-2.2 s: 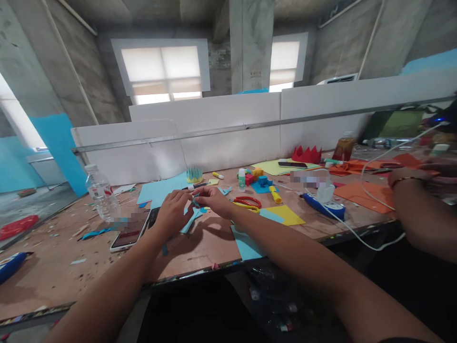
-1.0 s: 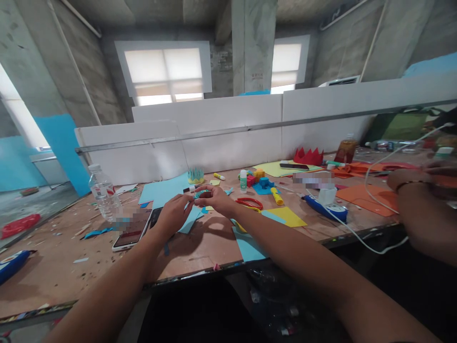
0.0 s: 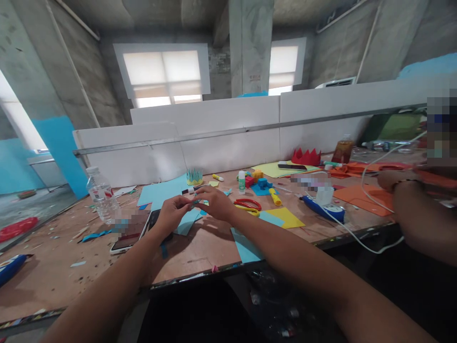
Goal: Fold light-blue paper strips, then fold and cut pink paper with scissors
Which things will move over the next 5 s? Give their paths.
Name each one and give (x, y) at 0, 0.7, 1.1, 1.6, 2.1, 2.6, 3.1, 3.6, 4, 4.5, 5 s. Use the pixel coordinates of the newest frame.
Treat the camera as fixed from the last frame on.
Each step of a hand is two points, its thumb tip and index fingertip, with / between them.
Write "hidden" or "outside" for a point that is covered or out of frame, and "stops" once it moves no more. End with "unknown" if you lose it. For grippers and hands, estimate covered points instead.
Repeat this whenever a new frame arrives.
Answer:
left hand: (194, 203)/(192, 204) (198, 212)/(197, 202) (196, 209)/(199, 198) (193, 202)/(189, 189) (193, 201)/(191, 196) (191, 200)/(190, 199) (193, 201)/(192, 202) (194, 204)/(194, 205) (193, 200)/(191, 201) (194, 204)/(194, 203) (195, 203)/(195, 203)

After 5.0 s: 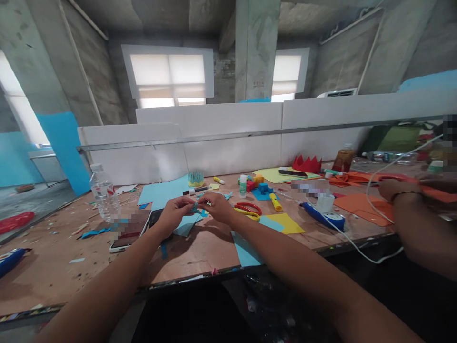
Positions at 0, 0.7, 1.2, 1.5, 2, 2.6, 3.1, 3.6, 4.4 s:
left hand: (197, 204)/(197, 205) (195, 203)/(192, 195) (196, 206)/(194, 199) (197, 208)/(193, 194) (196, 207)/(191, 189) (198, 207)/(197, 194) (194, 206)/(196, 199) stops
right hand: (197, 206)/(197, 206) (196, 206)/(194, 207) (195, 205)/(194, 204) (196, 203)/(197, 203) (196, 204)/(195, 202) (197, 201)/(196, 203) (195, 202)/(192, 202) stops

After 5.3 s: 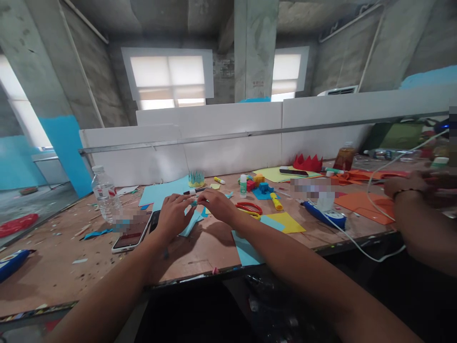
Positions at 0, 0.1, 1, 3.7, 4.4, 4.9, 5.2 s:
left hand: (194, 206)/(195, 200) (194, 207)/(195, 201) (194, 205)/(198, 199) (181, 191)/(179, 189) (144, 194)/(140, 189) (156, 203)/(154, 196) (145, 200)/(143, 196)
right hand: (197, 202)/(198, 203) (198, 202)/(197, 203) (198, 196)/(198, 199) (206, 188)/(206, 183) (168, 191)/(173, 187) (169, 196)/(174, 184) (165, 170)/(165, 166)

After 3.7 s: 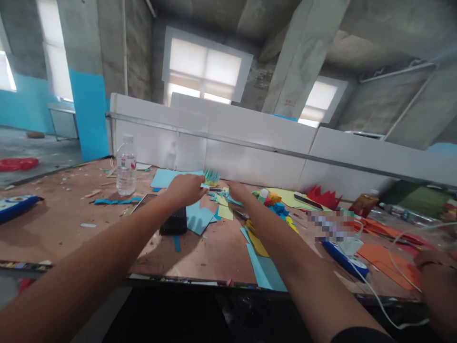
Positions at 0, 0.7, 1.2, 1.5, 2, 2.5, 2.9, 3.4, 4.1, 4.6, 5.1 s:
light-blue paper sheet: (170, 178) (170, 178) (177, 180) (176, 170) (175, 171) (200, 198) (216, 224) (225, 221) (227, 203) (227, 208) (227, 207)
left hand: (207, 188)/(203, 184) (167, 177)/(163, 171) (174, 191)/(173, 182) (164, 183)/(162, 178) (170, 165)/(168, 167) (193, 183)/(194, 184) (207, 205)/(199, 204) (219, 220)/(219, 215) (226, 195)/(221, 198) (224, 199)/(217, 202) (225, 199)/(218, 203)
right hand: (224, 191)/(224, 186) (182, 181)/(187, 178) (182, 185)/(188, 175) (187, 159)/(186, 155) (189, 155)/(193, 160) (219, 191)/(221, 191) (246, 257)/(241, 206) (239, 208)/(239, 210) (243, 190)/(241, 188) stops

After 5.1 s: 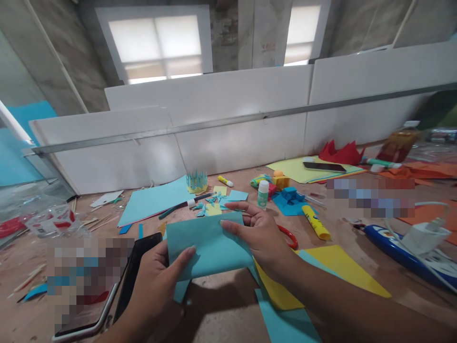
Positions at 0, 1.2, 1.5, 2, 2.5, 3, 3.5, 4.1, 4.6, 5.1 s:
light-blue paper sheet: (208, 245) (208, 248) (208, 248) (209, 247) (209, 248) (209, 248) (192, 241) (219, 285) (216, 283) (217, 278)
left hand: (195, 245)/(194, 240) (197, 249)/(194, 239) (197, 249)/(194, 240) (197, 252)/(195, 244) (196, 252)/(194, 245) (197, 250)/(195, 242) (175, 244)/(190, 235) (213, 277)/(221, 265) (205, 268)/(210, 268) (206, 266)/(208, 270)
right hand: (220, 222)/(224, 205) (226, 221)/(225, 213) (228, 216)/(226, 215) (226, 216)/(226, 215) (226, 216)/(227, 215) (226, 217)/(227, 215) (208, 297)/(207, 299) (201, 257)/(206, 247) (202, 257)/(206, 256) (214, 238)/(209, 232)

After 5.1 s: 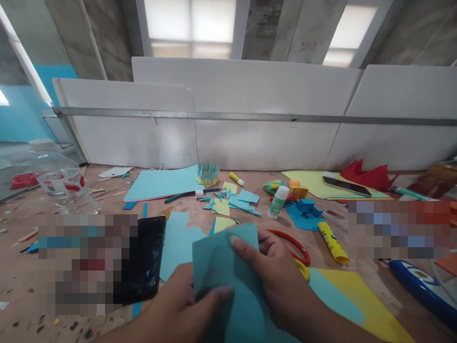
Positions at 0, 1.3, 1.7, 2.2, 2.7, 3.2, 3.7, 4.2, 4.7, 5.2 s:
light-blue paper sheet: (230, 281) (157, 160) stops
stack of light-blue paper sheets: (164, 183) (173, 165) (168, 173) (171, 175) (171, 172) (170, 166) (171, 168) stops
pink paper sheet: hidden (180, 175) (181, 177) (181, 180) (182, 183) (179, 179) (179, 179) (177, 182) (180, 186) (181, 185)
left hand: (220, 266)/(217, 269) (167, 176)/(159, 184) (166, 176)/(162, 184) (167, 184)/(170, 183) (173, 187)/(171, 188) (170, 184)/(170, 171) (171, 183)/(172, 179) stops
right hand: (235, 237)/(225, 229) (203, 165)/(202, 160) (186, 179)/(181, 174) (192, 183)/(192, 184) (184, 176)/(188, 177) (183, 171)/(182, 168) (191, 191)/(193, 191) (188, 173)/(188, 176) (191, 179)/(193, 181) (188, 174)/(189, 177)

